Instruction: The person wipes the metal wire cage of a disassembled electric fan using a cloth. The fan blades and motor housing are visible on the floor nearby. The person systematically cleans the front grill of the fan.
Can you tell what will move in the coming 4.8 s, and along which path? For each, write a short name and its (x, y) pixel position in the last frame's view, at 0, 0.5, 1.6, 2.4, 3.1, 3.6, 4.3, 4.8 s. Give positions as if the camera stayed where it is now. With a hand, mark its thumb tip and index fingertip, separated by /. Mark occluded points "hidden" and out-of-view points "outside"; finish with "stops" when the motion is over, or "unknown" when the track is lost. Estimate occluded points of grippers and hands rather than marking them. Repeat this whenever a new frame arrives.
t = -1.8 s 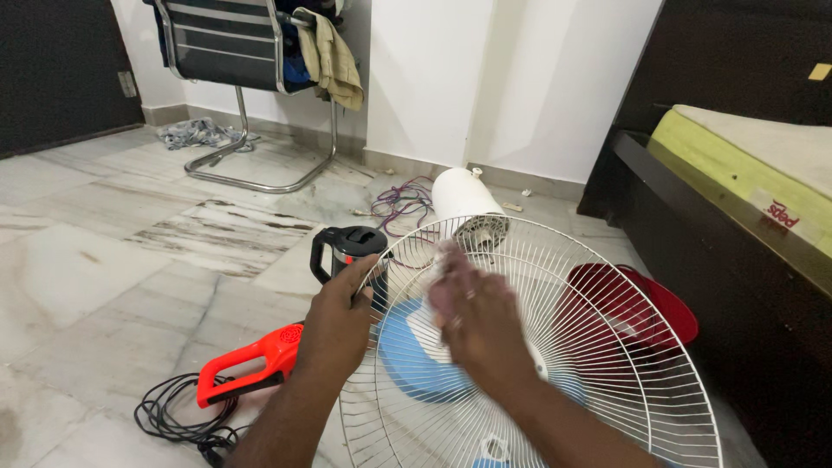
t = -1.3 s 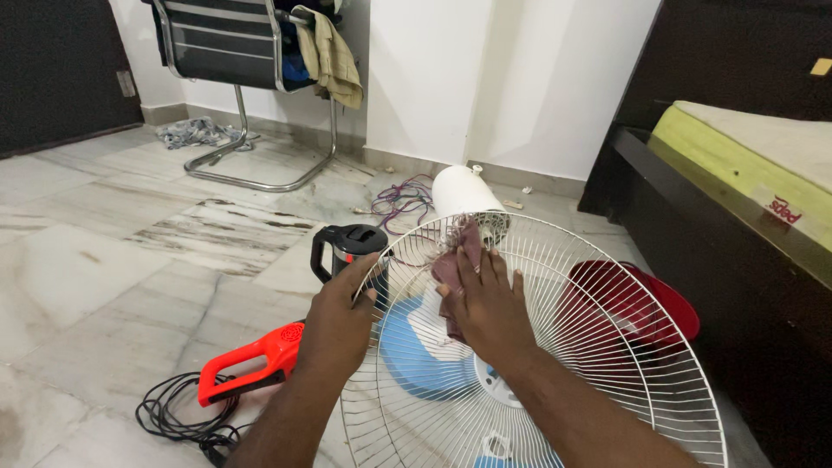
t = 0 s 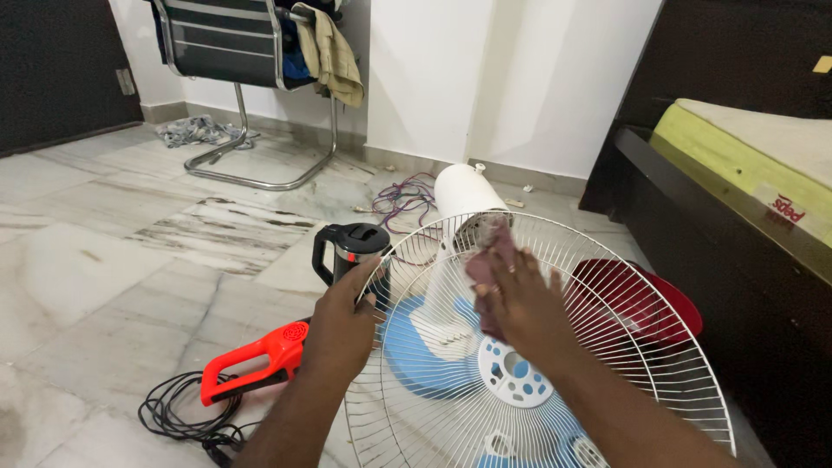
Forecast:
maroon cloth: (491, 269) (431, 314) (479, 267) (464, 288) (480, 303) (435, 339) (429, 352) (388, 341)
left hand: (373, 300)/(379, 254) (370, 301)/(378, 266) (367, 310)/(376, 263) (365, 309)/(379, 262) (364, 309)/(378, 265) (370, 307)/(377, 268) (377, 292)/(383, 279) (376, 286)/(383, 279)
right hand: (482, 288)/(493, 254) (426, 342)/(433, 295) (469, 291)/(487, 253) (447, 323)/(458, 271) (466, 334)/(480, 279) (426, 395)/(437, 323) (428, 415)/(431, 364) (379, 397)/(384, 335)

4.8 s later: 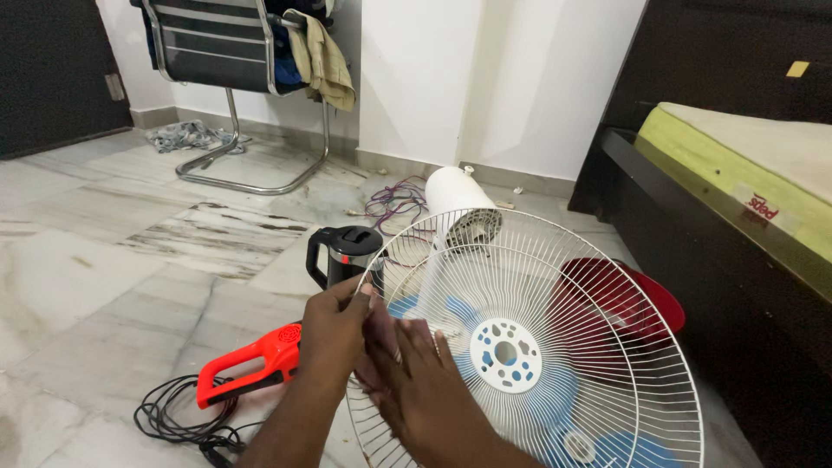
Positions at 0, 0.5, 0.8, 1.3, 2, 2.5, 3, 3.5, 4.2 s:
maroon cloth: (381, 341) (415, 274) (391, 285) (377, 320) (411, 304) (494, 247) (424, 244) (463, 239) (510, 240)
right hand: (373, 395)/(377, 334) (401, 298)/(418, 250) (379, 314)/(392, 266) (357, 379)/(368, 306) (401, 342)/(409, 287) (467, 264)/(501, 232) (399, 277)/(422, 227) (435, 260)/(458, 221) (485, 264)/(506, 228)

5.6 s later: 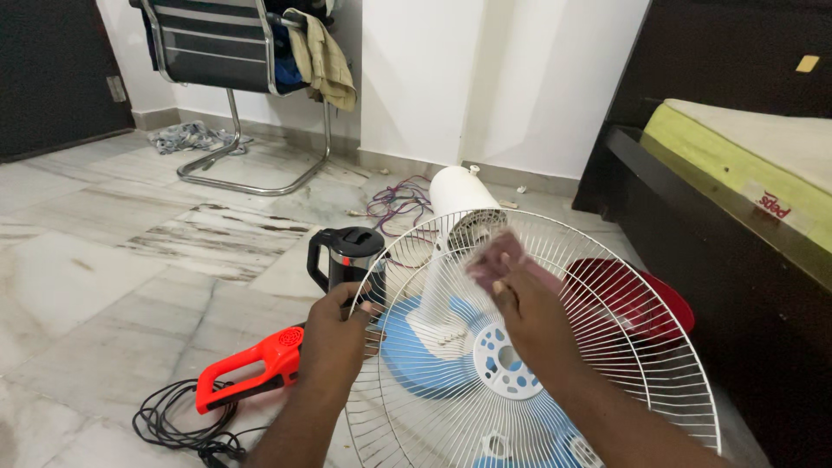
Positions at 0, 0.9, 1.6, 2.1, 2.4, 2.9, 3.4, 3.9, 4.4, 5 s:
white wire fan grill: (514, 359) (516, 361) (516, 362) (520, 361) (521, 361) (522, 356) (518, 355) (519, 326) (506, 297) (507, 285)
maroon cloth: (504, 266) (482, 301) (448, 358) (484, 355) (484, 349) (467, 349) (455, 366) (495, 341) (498, 286) (470, 300)
left hand: (370, 304)/(374, 293) (376, 301)/(376, 291) (369, 305)/(371, 305) (374, 303)/(385, 312) (377, 306)/(385, 316) (385, 312)/(393, 322) (371, 305)/(393, 330) (362, 292)/(387, 314) (343, 281)/(372, 297) (342, 273)/(376, 285)
right hand: (495, 293)/(494, 305) (467, 329)/(487, 290) (442, 395)/(448, 339) (469, 377)/(483, 322) (468, 366)/(486, 316) (447, 378)/(461, 325) (436, 396)/(456, 340) (471, 373)/(488, 312) (468, 309)/(501, 256) (448, 331)/(473, 276)

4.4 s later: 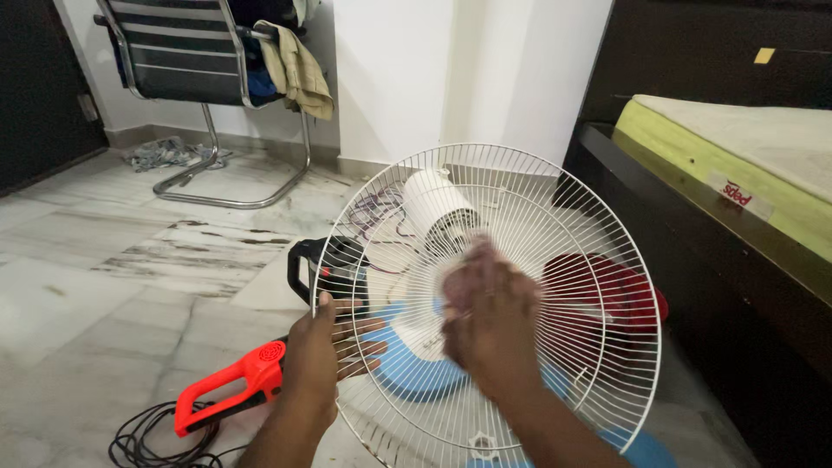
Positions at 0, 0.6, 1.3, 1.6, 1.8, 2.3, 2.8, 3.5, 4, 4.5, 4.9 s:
white wire fan grill: (485, 299) (485, 287) (507, 283) (498, 291) (505, 301) (489, 287) (520, 307) (516, 302) (523, 299) (531, 301) (506, 304)
maroon cloth: (477, 289) (449, 304) (405, 348) (369, 361) (368, 354) (446, 314) (389, 353) (417, 315) (381, 354) (398, 333) (538, 313)
left hand: (322, 293)/(354, 307) (320, 286)/(356, 295) (332, 280)/(376, 291) (332, 290)/(364, 301) (341, 288)/(371, 303) (322, 283)/(359, 295) (356, 293)/(389, 312) (358, 301)/(388, 315) (338, 296)/(385, 314) (354, 283)/(389, 301) (348, 289)/(380, 306)
right hand: (449, 313)/(478, 259) (429, 336)/(451, 281) (397, 365)/(399, 307) (361, 388)/(355, 320) (359, 345)/(359, 280) (454, 310)/(435, 265) (380, 369)/(374, 302) (414, 317)/(414, 262) (377, 388)/(369, 320) (395, 349)/(389, 285) (533, 306)/(550, 259)

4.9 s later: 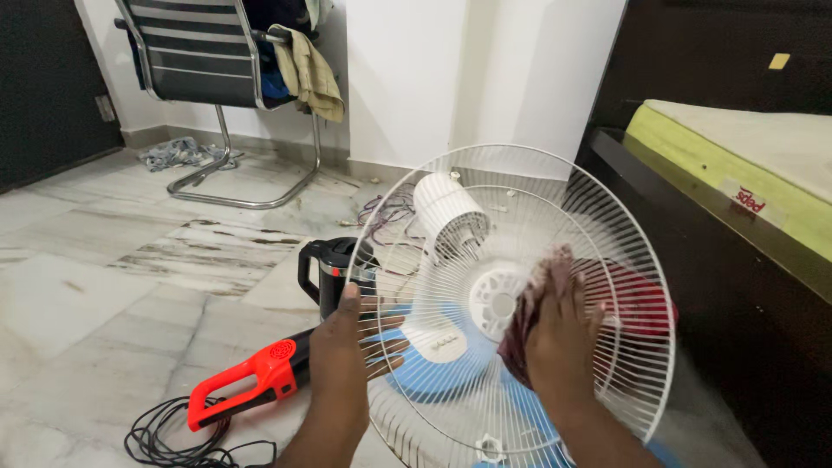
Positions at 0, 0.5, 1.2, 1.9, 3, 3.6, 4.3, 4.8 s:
white wire fan grill: (504, 304) (501, 302) (529, 325) (522, 321) (499, 335) (502, 333) (494, 324) (487, 335)
maroon cloth: (536, 315) (507, 319) (537, 321) (519, 326) (478, 381) (493, 383) (522, 354) (508, 330)
left hand: (349, 287)/(379, 305) (339, 290)/(372, 308) (380, 311)/(403, 323) (383, 366)/(398, 328) (366, 392)/(391, 349) (366, 404)/(400, 351) (357, 346)/(374, 315) (331, 298)/(360, 311)
right hand: (531, 307)/(548, 261) (490, 318)/(514, 275) (518, 315)/(543, 278) (503, 319)/(526, 277) (477, 347)/(502, 340) (488, 351)/(506, 344) (525, 326)/(531, 309) (488, 340)/(493, 297)

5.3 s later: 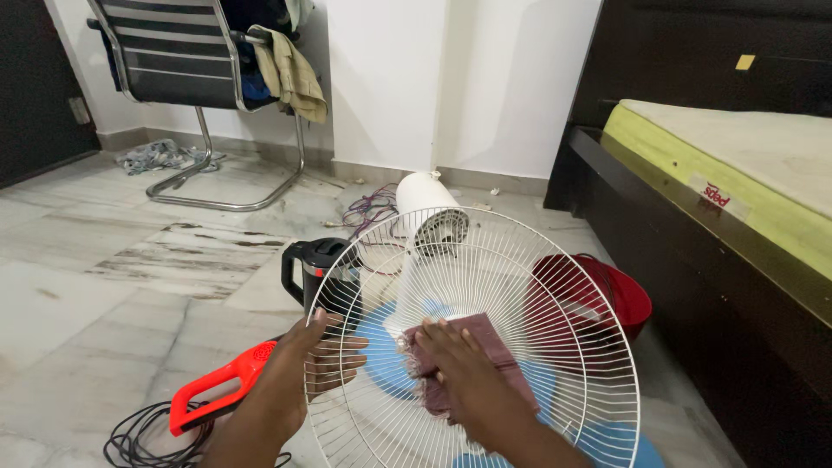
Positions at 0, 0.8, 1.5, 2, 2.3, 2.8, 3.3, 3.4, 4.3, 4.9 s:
white wire fan grill: (465, 351) (468, 349) (475, 342) (479, 341) (477, 343) (481, 337) (483, 335) (482, 338) (483, 335) (485, 342)
maroon cloth: (471, 364) (421, 388) (453, 365) (513, 304) (519, 332) (545, 298) (534, 271) (514, 284) (479, 258) (458, 270)
left hand: (321, 308)/(341, 321) (325, 323)/(343, 330) (328, 302)/(343, 301) (331, 298)/(346, 294) (337, 297)/(348, 293) (337, 296)/(349, 290) (334, 294)/(350, 287) (336, 295)/(350, 288) (335, 295)/(350, 284) (334, 298)/(352, 291)
right hand: (446, 374)/(422, 337) (391, 406)/(392, 349) (403, 390)/(400, 339) (493, 301)/(509, 262) (474, 346)/(489, 303) (503, 309)/(523, 269) (487, 289)/(510, 242) (473, 306)/(494, 257) (440, 280)/(453, 233) (420, 298)/(434, 247)

